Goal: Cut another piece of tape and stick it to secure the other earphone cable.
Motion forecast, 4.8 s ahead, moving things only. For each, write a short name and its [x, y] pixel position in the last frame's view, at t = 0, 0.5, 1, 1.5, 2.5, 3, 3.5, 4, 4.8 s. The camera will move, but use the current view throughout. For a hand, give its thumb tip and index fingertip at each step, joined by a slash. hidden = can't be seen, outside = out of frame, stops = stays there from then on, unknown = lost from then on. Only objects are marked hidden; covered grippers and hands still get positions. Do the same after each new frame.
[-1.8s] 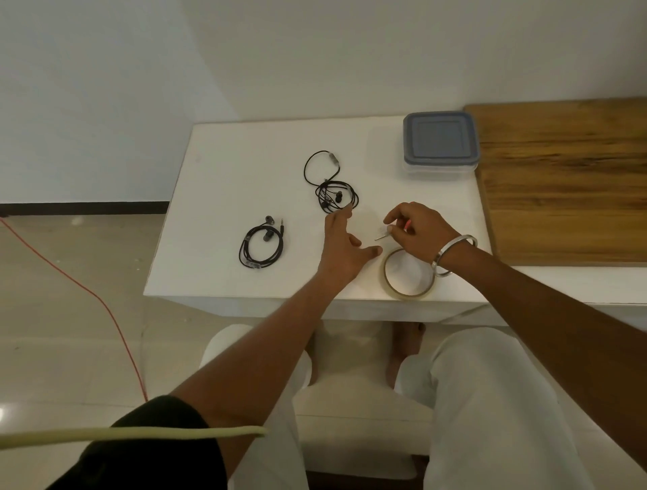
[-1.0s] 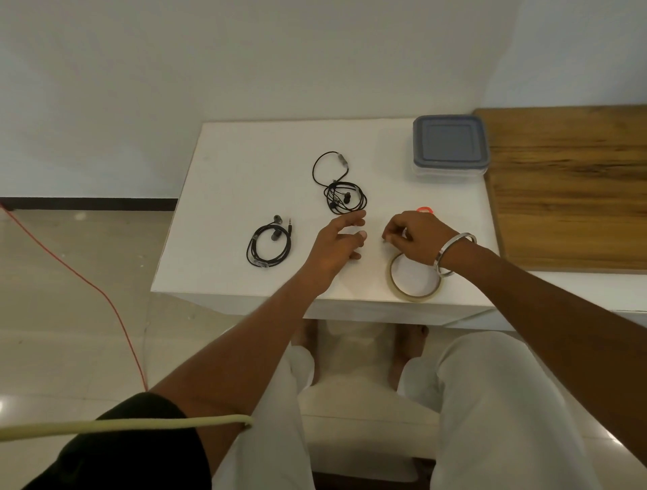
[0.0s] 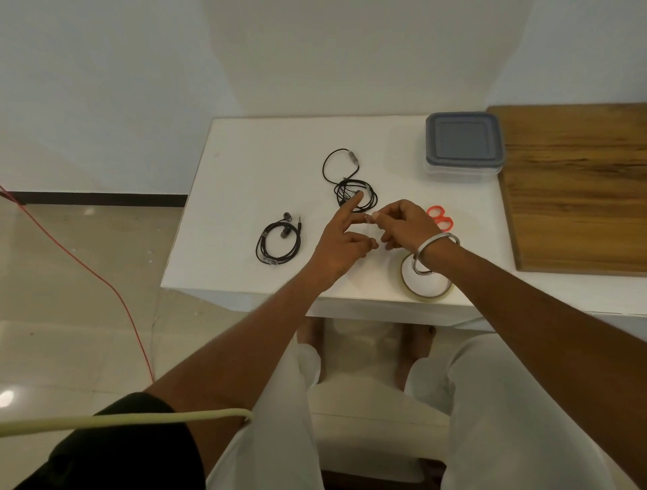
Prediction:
black wired earphones: [353, 189] [353, 189] [353, 189] [351, 191] [362, 191] [369, 192] [368, 195] [375, 202] [375, 205]
small piece of clear tape: [372, 224] [372, 232] [390, 217] [402, 212] [406, 209] [398, 217] [378, 214] [376, 213] [382, 208]
left hand: [368, 246]/[360, 197] [368, 244]/[360, 196] [349, 226]/[363, 189] [337, 165]/[327, 162] [344, 219]/[352, 211] [353, 200]/[360, 198] [363, 200]/[372, 205] [372, 213]/[379, 200] [379, 213]/[377, 214]
right hand: [371, 214]/[377, 219] [370, 225]/[369, 232] [391, 215]/[392, 217] [404, 210]/[403, 211] [408, 206]/[408, 206] [400, 213]/[400, 215] [387, 215]/[378, 213] [382, 214]/[375, 214] [382, 208]/[385, 205]

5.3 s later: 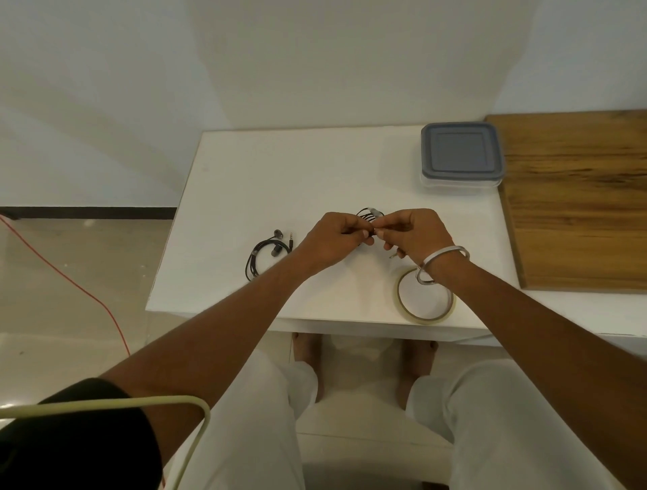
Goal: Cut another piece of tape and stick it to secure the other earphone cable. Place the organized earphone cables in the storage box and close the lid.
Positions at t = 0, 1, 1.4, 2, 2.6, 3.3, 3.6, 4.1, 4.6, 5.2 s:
black wired earphones: [369, 222] [368, 230] [367, 235] [365, 243] [353, 255] [348, 274] stops
clear plastic storage box: [461, 183] [461, 183] [461, 183] [461, 183] [461, 183] [461, 183] [461, 183] [461, 183] [463, 179] [375, 204]
gray-blue square lid: [462, 151] [462, 151] [462, 151] [462, 151] [462, 151] [462, 151] [462, 151] [462, 151] [459, 149] [374, 172]
left hand: [362, 232]/[373, 231] [369, 243]/[372, 239] [365, 244]/[363, 240] [360, 232]/[358, 225] [347, 226]/[352, 226] [343, 233]/[347, 226] [367, 210]/[363, 184] [418, 179]/[412, 153] [426, 178]/[426, 153] [341, 203]/[339, 176]
right hand: [380, 232]/[374, 223] [377, 229]/[376, 228] [373, 235]/[374, 229] [372, 235]/[370, 231] [359, 232]/[359, 238] [360, 233]/[361, 225] [391, 215]/[392, 192] [470, 179]/[479, 149] [482, 182]/[490, 157] [408, 210]/[404, 182]

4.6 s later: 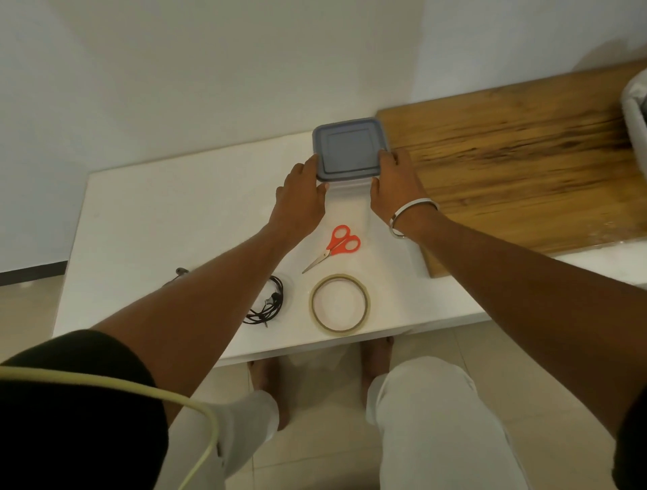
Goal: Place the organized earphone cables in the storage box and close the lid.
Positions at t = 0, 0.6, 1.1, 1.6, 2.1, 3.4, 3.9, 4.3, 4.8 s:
black wired earphones: [179, 274] [179, 274] [179, 274] [179, 274] [179, 274] [179, 274] [184, 289] [182, 287] [178, 304]
clear plastic storage box: [350, 182] [267, 224] [230, 247] [237, 240] [214, 226] [232, 230] stops
gray-blue square lid: [350, 150] [269, 188] [236, 209] [236, 209] [197, 189] [304, 194] [290, 199] stops
left hand: [322, 185]/[319, 159] [241, 227]/[234, 199] [202, 254]/[195, 226] [202, 254]/[208, 248] [199, 255]/[202, 251] [174, 284]/[175, 266] [205, 292]/[185, 272] [191, 299]/[178, 276] [168, 292]/[165, 272]
right hand: [377, 178]/[380, 152] [311, 220]/[302, 193] [274, 243]/[262, 212] [208, 246]/[217, 229] [197, 204]/[210, 196] [323, 213]/[341, 203] [291, 221]/[296, 196] [233, 321]/[235, 292] [253, 332]/[255, 297]

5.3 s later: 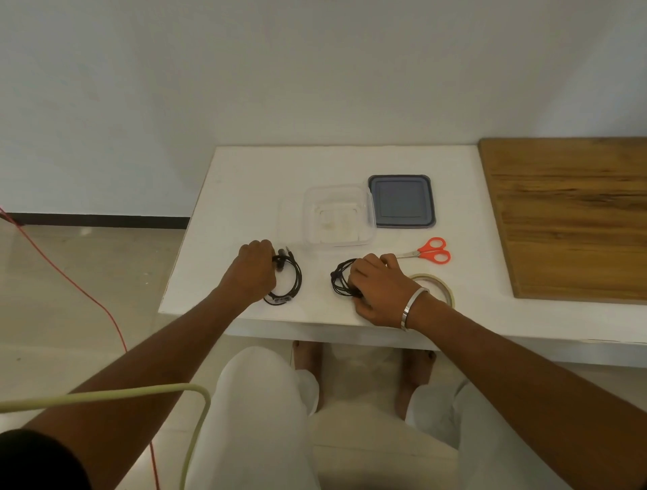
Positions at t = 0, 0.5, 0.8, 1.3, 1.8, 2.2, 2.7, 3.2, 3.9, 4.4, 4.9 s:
black wired earphones: [345, 279] [339, 277] [345, 224] [331, 218] [335, 228] [345, 228] [345, 228] [345, 228] [345, 228] hidden hidden
black wired earphones: [283, 276] [271, 261] [266, 229] [287, 163] [328, 186] [346, 210] [346, 222] [346, 224] [346, 224] hidden hidden
clear plastic storage box: [339, 216] [339, 216] [339, 216] [339, 216] [339, 216] [339, 216] [339, 216] [339, 216] [345, 218] [350, 239] [349, 248]
gray-blue square lid: [402, 201] [402, 201] [402, 201] [402, 201] [402, 201] [402, 201] [402, 201] [402, 198] [421, 162] [357, 207] [353, 214]
left hand: [265, 261]/[267, 259] [268, 241]/[276, 247] [253, 205]/[263, 209] [275, 139]/[282, 144] [316, 168]/[322, 173] [336, 203]/[336, 201] [334, 213]/[333, 202] [301, 197]/[298, 192] [306, 204]/[306, 201] [310, 205]/[323, 208] [331, 213]/[330, 206]
right hand: [356, 296]/[357, 287] [346, 286]/[345, 278] [354, 204]/[349, 208] [338, 202]/[334, 214] [345, 214]/[352, 215] [377, 202]/[366, 198] [403, 209]/[397, 197] [391, 224]/[395, 216] [456, 139]/[458, 127] [400, 189]/[391, 189] [387, 198]/[389, 194]

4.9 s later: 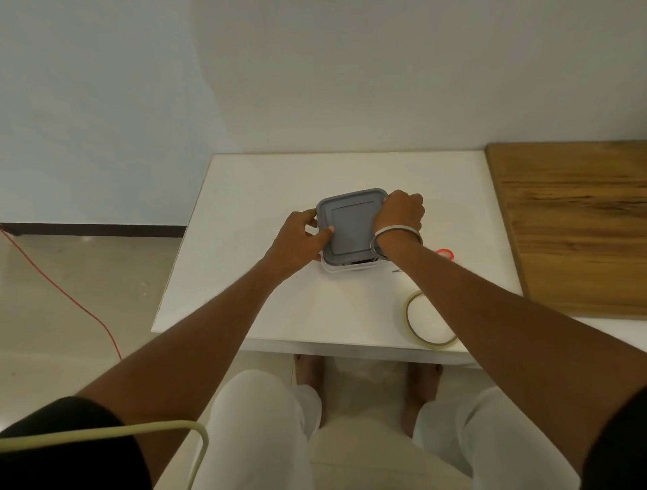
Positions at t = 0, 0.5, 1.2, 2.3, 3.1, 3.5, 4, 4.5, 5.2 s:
clear plastic storage box: [352, 263] [354, 268] [358, 272] [354, 274] [353, 270] [370, 250] [395, 230] [453, 216] [481, 207]
gray-blue square lid: [355, 226] [355, 232] [357, 237] [352, 238] [351, 235] [367, 216] [394, 197] [449, 184] [472, 176]
left hand: [331, 225]/[331, 217] [326, 239]/[319, 208] [340, 271]/[332, 213] [332, 276]/[323, 211] [327, 278]/[319, 212] [355, 254]/[336, 201] [388, 228]/[371, 185] [436, 211]/[426, 179] [426, 219]/[405, 185]
right hand: [391, 209]/[393, 204] [392, 208]/[394, 212] [389, 228]/[382, 229] [387, 229]/[381, 231] [385, 238]/[379, 221] [405, 214]/[404, 197] [418, 211]/[420, 187] [467, 196]/[474, 175] [474, 205]/[471, 180]

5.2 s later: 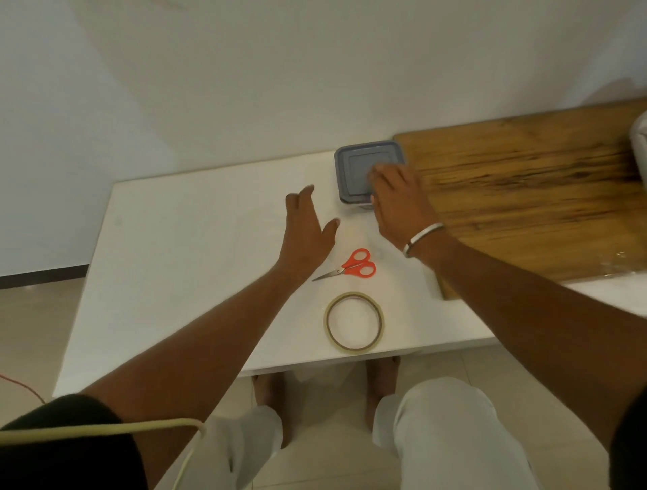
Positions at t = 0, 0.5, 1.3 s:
roll of clear tape: [354, 322] [355, 322] [351, 276]
left hand: [337, 222]/[311, 190] [348, 303]/[338, 290] [342, 248]/[342, 244]
right hand: [380, 201]/[373, 176] [345, 269]/[341, 261] [393, 248]/[392, 230]

